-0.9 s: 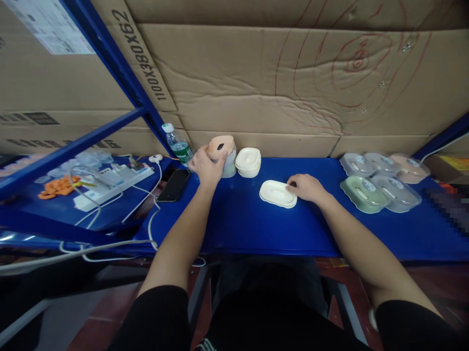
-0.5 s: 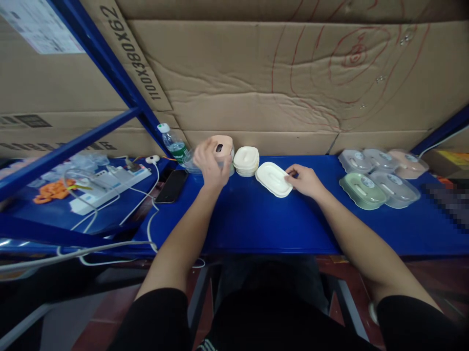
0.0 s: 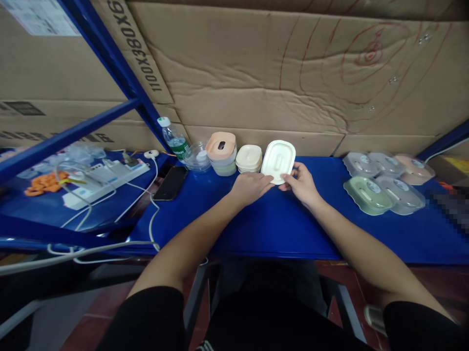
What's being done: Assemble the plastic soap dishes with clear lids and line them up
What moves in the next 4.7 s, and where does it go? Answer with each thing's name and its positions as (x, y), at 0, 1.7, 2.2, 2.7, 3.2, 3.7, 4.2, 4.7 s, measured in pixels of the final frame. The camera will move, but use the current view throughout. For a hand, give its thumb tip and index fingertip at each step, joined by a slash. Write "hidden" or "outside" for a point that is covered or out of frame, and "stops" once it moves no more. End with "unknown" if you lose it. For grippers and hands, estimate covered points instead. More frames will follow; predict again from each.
cream soap dish base: (278, 162) (250, 158) (251, 156) stops
clear lid with round sticker: (368, 192) hidden (318, 186) (279, 184) (290, 174) (187, 112) (194, 153) (198, 155)
green slotted soap tray: (368, 196) (368, 196) (322, 191) (280, 188) (282, 190) (282, 190) (282, 190) (278, 187)
left hand: (274, 186)/(268, 181) (247, 166)/(244, 162) (255, 172)/(256, 163) (266, 187)/(267, 174) (275, 191)/(279, 180) (202, 142)/(193, 139) (198, 151)/(185, 144) (238, 160)/(226, 144)
right hand: (278, 174)/(285, 164) (318, 170)/(324, 159) (304, 184)/(306, 164) (280, 205)/(276, 176) (317, 158)/(303, 166) (293, 171)/(293, 164) (290, 175)/(289, 171) (278, 202)/(276, 178)

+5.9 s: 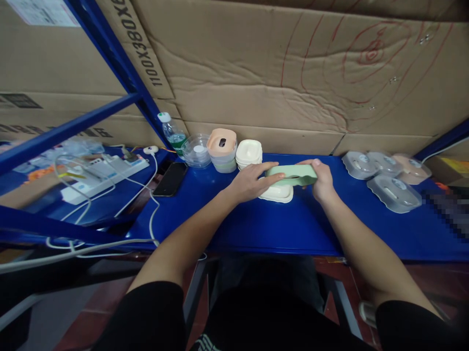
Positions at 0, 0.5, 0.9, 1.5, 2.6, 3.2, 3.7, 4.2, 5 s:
green slotted soap tray: (291, 175) (276, 148) (220, 130) (222, 135) stops
cream soap dish base: (277, 193) (277, 193) (274, 190) (279, 188) (251, 145) (254, 150) (253, 150) stops
clear lid with round sticker: (395, 190) (395, 190) (395, 190) (395, 190) (395, 190) (395, 190) (355, 182) (319, 175) (281, 183)
grey slotted soap tray: (395, 194) (395, 194) (395, 194) (395, 194) (395, 194) (395, 194) (353, 186) (318, 179) (281, 187)
left hand: (270, 184)/(282, 175) (262, 175)/(256, 164) (214, 143)/(204, 132) (246, 160)/(240, 149) (247, 161)/(242, 156) (248, 162)/(240, 156) (252, 161)/(242, 156) (252, 162)/(243, 153) (271, 196)/(270, 177)
right hand: (313, 158)/(295, 165) (310, 157)/(299, 162) (279, 191)/(279, 183) (290, 180)/(289, 182) (277, 185)/(279, 160) (320, 162)/(327, 150) (348, 167)/(366, 163) (307, 183)/(314, 160) (282, 201)/(281, 168)

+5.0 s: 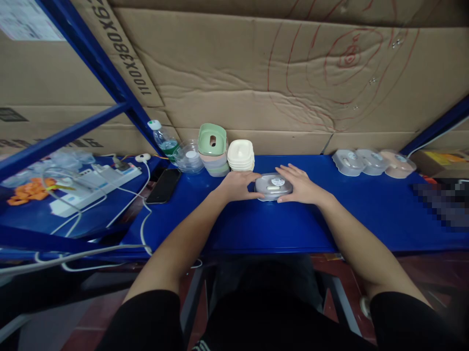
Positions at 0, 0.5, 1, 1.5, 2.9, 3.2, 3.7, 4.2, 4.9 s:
clear lid with round sticker: (273, 184) (278, 173) (251, 135) hidden (190, 155) stops
grey slotted soap tray: (273, 188) (272, 188) (272, 188) (272, 188) (275, 181) (275, 173) (278, 166) (212, 133) (215, 135)
left hand: (264, 197)/(263, 179) (263, 182)/(264, 170) (241, 171)/(231, 161) unknown
right hand: (276, 202)/(273, 170) (292, 170)/(288, 163) (300, 164)/(290, 158) (283, 172)/(283, 167) (284, 180)/(279, 169) (290, 184)/(282, 168) (298, 161)/(295, 158) (279, 178)/(280, 168) (278, 204)/(271, 178)

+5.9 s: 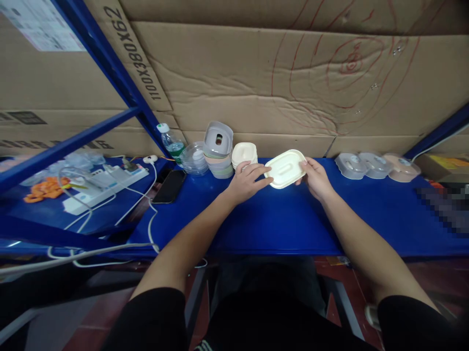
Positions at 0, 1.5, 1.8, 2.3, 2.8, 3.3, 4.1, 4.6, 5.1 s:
cream soap dish base: (286, 169) (245, 154) (245, 156) (245, 153) stops
clear lid with round sticker: (351, 163) (347, 161) (340, 162) (298, 173) (282, 183) (279, 186) (288, 166) (294, 190) (247, 132)
grey slotted soap tray: (351, 167) (346, 164) (339, 166) (298, 177) (281, 191) stops
left hand: (264, 181)/(269, 182) (247, 163)/(246, 163) (246, 164)/(245, 160) (259, 175)/(259, 168) (266, 184)/(267, 174) (267, 186)/(269, 175) (270, 188)/(273, 175) (275, 198)/(280, 186) (242, 167)/(232, 160)
right hand: (300, 160)/(294, 161) (333, 163)/(345, 157) (317, 170)/(328, 162) (290, 190)/(289, 168) (281, 194)/(276, 176) (280, 205)/(273, 184) (298, 172)/(295, 163) (307, 157)/(301, 162) (315, 156)/(305, 157)

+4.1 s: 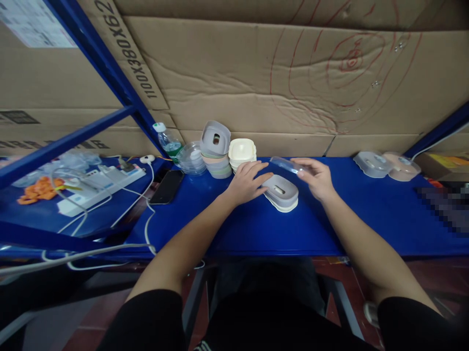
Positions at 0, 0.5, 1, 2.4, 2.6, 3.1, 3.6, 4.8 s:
clear lid with round sticker: (287, 166) (293, 190) (245, 131) (190, 155) stops
grey slotted soap tray: (281, 191) (281, 191) (281, 191) (278, 181) (285, 178) (288, 178) (219, 134) (214, 132)
left hand: (269, 187)/(272, 175) (275, 198)/(279, 186) (241, 167)/(230, 160) (251, 177)/(245, 161) (266, 187)/(270, 177) (267, 188)/(265, 183) (222, 152)/(206, 139) (218, 150)/(201, 142)
right hand: (297, 172)/(294, 163) (306, 156)/(301, 162) (315, 155)/(305, 157) (280, 196)/(276, 180) (297, 180)/(285, 179) (317, 155)/(282, 167) (289, 168)/(287, 170) (285, 174)/(284, 173)

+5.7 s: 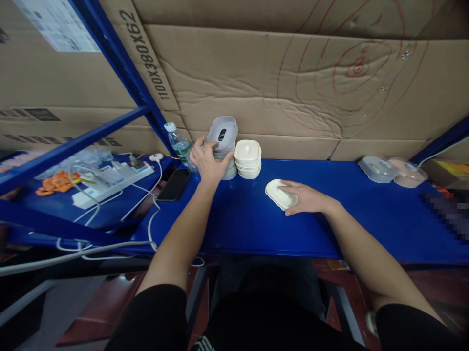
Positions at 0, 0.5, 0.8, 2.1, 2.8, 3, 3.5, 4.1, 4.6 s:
cream soap dish base: (281, 194) (283, 178) (280, 175) (247, 152) stops
clear lid with round sticker: (378, 167) (378, 167) (378, 167) (378, 167) (366, 163) (348, 165) (324, 164) (284, 176) (294, 173)
pale blue soap dish: (378, 171) (378, 171) (378, 171) (378, 171) (366, 166) (348, 169) (324, 168) (284, 180) (287, 182)
left hand: (232, 154)/(217, 145) (243, 161)/(234, 152) (276, 195)/(280, 182) (245, 162)/(242, 155) (259, 176)/(259, 175) (261, 177)/(261, 177) (261, 179)/(262, 178) (264, 182)/(264, 177) (273, 188)/(281, 181)
right hand: (284, 215)/(275, 189) (284, 191)/(281, 177) (281, 188)/(284, 174) (294, 177)/(293, 160) (358, 170)/(375, 166) (342, 167)/(355, 163) (317, 174)/(327, 158) (291, 189)/(289, 177) (319, 161)/(305, 169)

